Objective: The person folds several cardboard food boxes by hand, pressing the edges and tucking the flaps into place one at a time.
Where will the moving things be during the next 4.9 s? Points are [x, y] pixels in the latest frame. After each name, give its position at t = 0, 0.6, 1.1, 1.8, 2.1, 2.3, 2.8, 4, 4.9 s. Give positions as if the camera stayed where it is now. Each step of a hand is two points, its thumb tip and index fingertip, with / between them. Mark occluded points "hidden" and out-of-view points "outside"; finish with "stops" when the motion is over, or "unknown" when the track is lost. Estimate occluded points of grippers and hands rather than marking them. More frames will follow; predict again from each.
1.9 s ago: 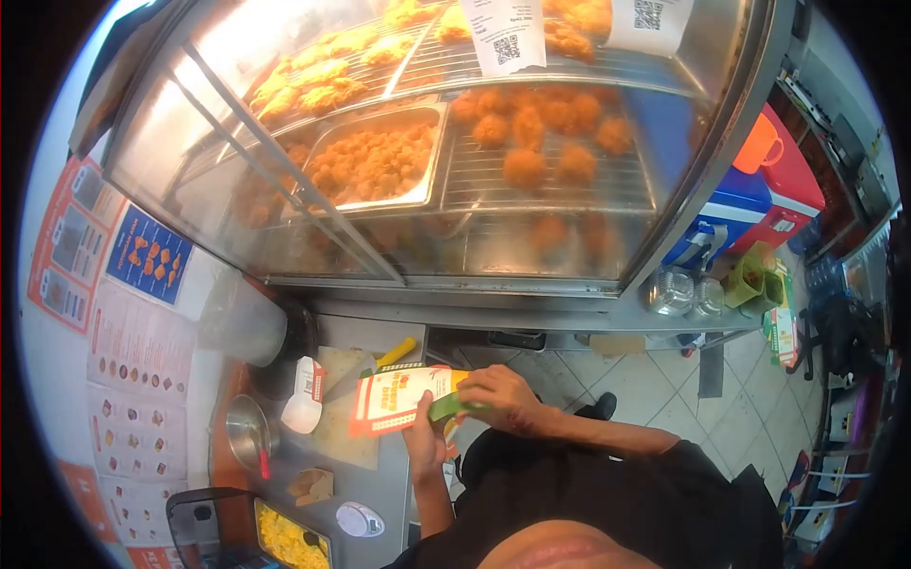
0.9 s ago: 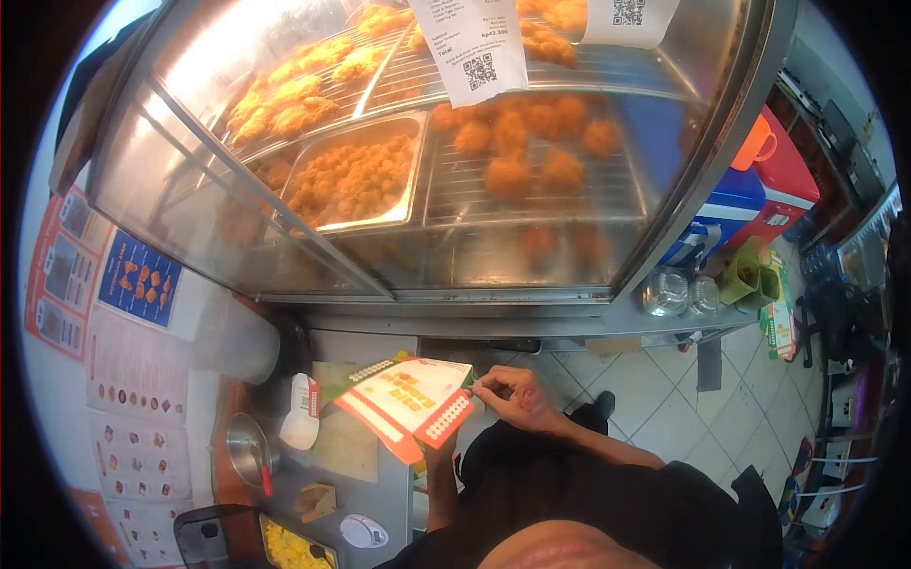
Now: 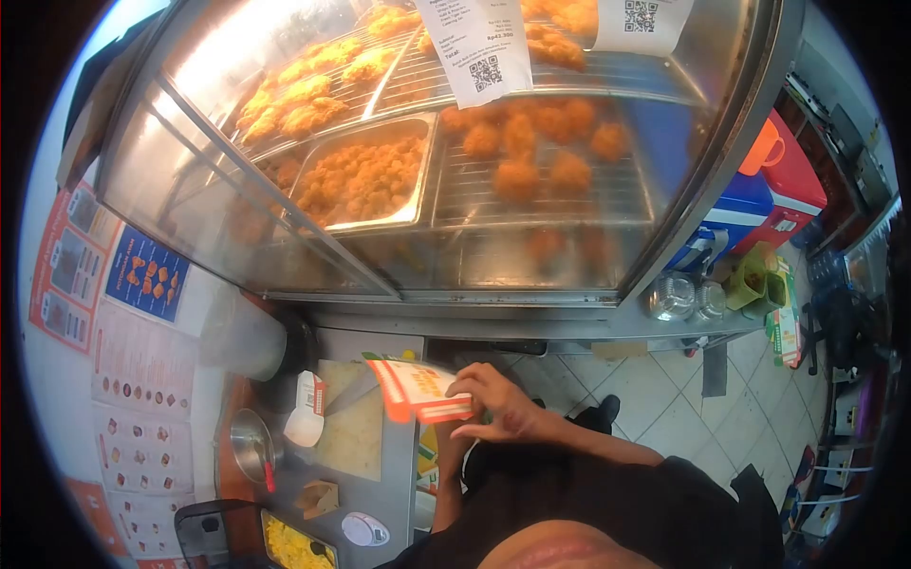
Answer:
printed cardboard food box: [424, 391] [433, 390] [449, 351] [430, 386] [449, 388] [434, 376] [432, 378] [481, 388] [482, 429]
left hand: [483, 405]/[472, 399] [402, 401]/[415, 396] [422, 397]/[421, 392] [454, 398]/[449, 398] [448, 392]/[449, 392] [449, 390]/[447, 387] [459, 392]/[457, 390] [432, 383]/[435, 392] [459, 398]/[457, 399]
right hand: [461, 420]/[458, 398] [458, 421]/[453, 411] [461, 410]/[459, 403] [473, 397]/[471, 392] [472, 391]/[471, 388] [472, 385]/[470, 383] [468, 391]/[468, 386] [454, 404]/[451, 392] [465, 408]/[464, 389]

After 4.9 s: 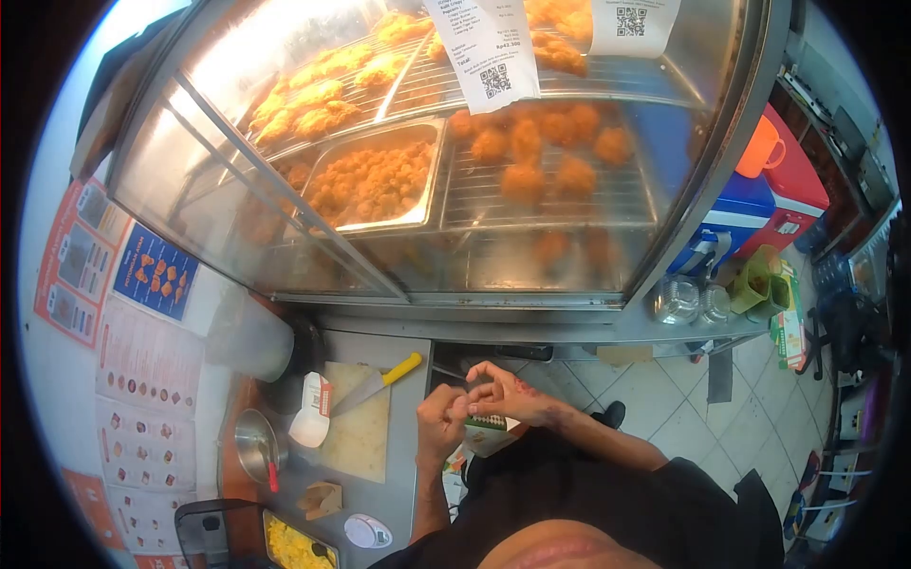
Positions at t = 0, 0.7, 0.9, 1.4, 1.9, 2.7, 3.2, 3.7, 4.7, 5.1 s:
printed cardboard food box: [488, 427] [468, 413] [476, 437] [498, 435] [498, 440] [512, 437] [457, 394] [474, 404] [392, 447] [429, 455]
left hand: [465, 396]/[464, 397] [409, 401]/[411, 387] [450, 408]/[457, 400] [468, 403]/[470, 410] [489, 405]/[481, 419] [485, 380]/[488, 392] [416, 382]/[443, 386] [440, 401]/[457, 407] [380, 461]/[386, 450] [404, 465]/[400, 449]
right hand: [471, 406]/[470, 388] [499, 411]/[492, 400] [497, 424]/[482, 415] [506, 402]/[494, 390] [497, 417]/[493, 410] [506, 409]/[499, 400] [489, 420]/[485, 411] [482, 360]/[484, 379] [436, 436]/[426, 425] [448, 433]/[427, 420]

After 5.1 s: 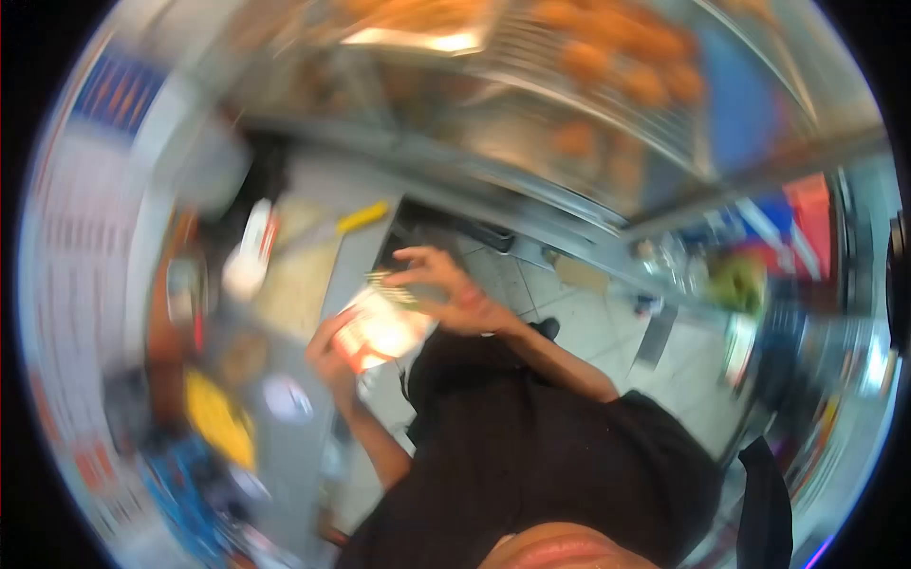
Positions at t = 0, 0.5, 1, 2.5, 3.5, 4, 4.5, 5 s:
printed cardboard food box: [382, 327] [281, 271] [274, 275] stops
printed cardboard food box: hidden [778, 343] [757, 330] [825, 338] [414, 519] [353, 539] outside [362, 565]
left hand: [350, 335]/[349, 314] [327, 244]/[311, 231] [483, 287]/[477, 290] [754, 320]/[744, 320] [467, 451]/[464, 440] [392, 472]/[394, 464] [367, 525]/[376, 521] [370, 478]/[374, 480]
right hand: [414, 307]/[393, 285] [641, 324]/[636, 314] [741, 314]/[745, 314] [732, 372]/[741, 358] [480, 437]/[479, 435] [406, 446]/[391, 424] [363, 475]/[354, 467] [384, 491]/[375, 495]

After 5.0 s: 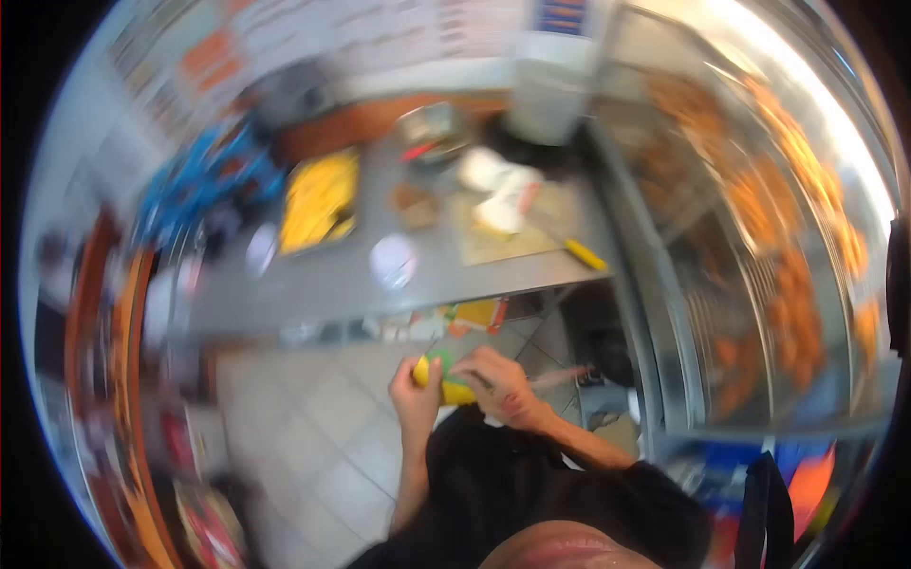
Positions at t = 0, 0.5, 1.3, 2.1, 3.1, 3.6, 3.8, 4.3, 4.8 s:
printed cardboard food box: [463, 384] [627, 377] [665, 330] [640, 313] [635, 311] [652, 322] [635, 325] [658, 375] [667, 369]
left hand: [438, 363]/[432, 369] [587, 349]/[591, 347] [636, 352]/[640, 342] [623, 316]/[619, 318] [643, 354]/[644, 342] [650, 375]/[654, 362] [644, 365]/[643, 355] [645, 400]/[648, 384] [665, 347]/[665, 346]
right hand: [462, 379]/[458, 372] [608, 372]/[616, 366] [657, 355]/[664, 347] [652, 364]/[665, 359] [669, 364]/[669, 362] [658, 369]/[662, 379] [654, 371]/[663, 372] [681, 368]/[689, 366] [685, 374]/[689, 376]

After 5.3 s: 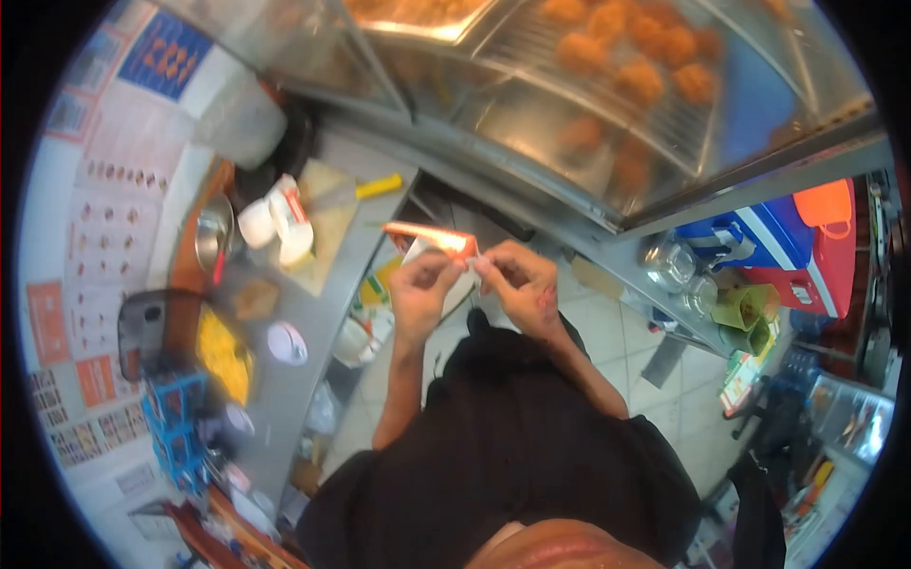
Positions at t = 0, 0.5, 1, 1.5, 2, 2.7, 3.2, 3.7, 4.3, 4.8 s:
printed cardboard food box: [434, 249] [453, 234] [459, 260] [493, 235] [476, 288] [486, 313] [460, 302] [449, 276] [447, 267] [405, 271]
left hand: [460, 265]/[459, 262] [451, 272]/[458, 261] [367, 268]/[386, 281] [419, 256]/[420, 267] [432, 285]/[430, 275] [434, 270]/[439, 274] [440, 286]/[436, 282] [380, 233]/[393, 232] [398, 247]/[414, 259] [336, 256]/[363, 250]
right hand: [479, 266]/[478, 267] [456, 270]/[470, 267] [464, 236]/[463, 220] [440, 260]/[430, 254] [429, 263]/[438, 229] [459, 266]/[450, 254] [465, 279]/[458, 268] [451, 309]/[451, 292] [454, 231]/[449, 258] [409, 284]/[414, 282]

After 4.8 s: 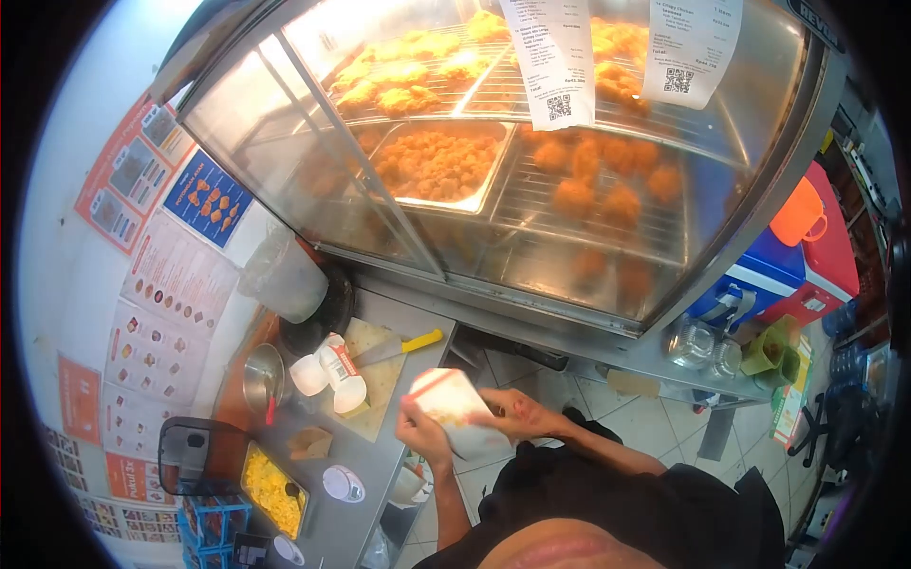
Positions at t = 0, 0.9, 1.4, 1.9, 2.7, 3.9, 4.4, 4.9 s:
printed cardboard food box: [455, 413] [296, 350] [296, 358] stops
printed cardboard food box: hidden [809, 393] [805, 391] [805, 385] [748, 409] [495, 297] [415, 268] [449, 300]
left hand: [404, 401]/[425, 395] [342, 356]/[314, 330] [548, 402]/[540, 408] [554, 400]/[547, 402] [671, 405]/[670, 414] [513, 351]/[511, 334] [477, 335]/[478, 334] [421, 314]/[435, 326]
right hand: [471, 417]/[474, 415] [628, 405]/[625, 395] [794, 376]/[795, 381] [790, 362]/[789, 366] [710, 447]/[702, 430] [529, 355]/[529, 349] [479, 343]/[482, 338] [500, 320]/[512, 301]

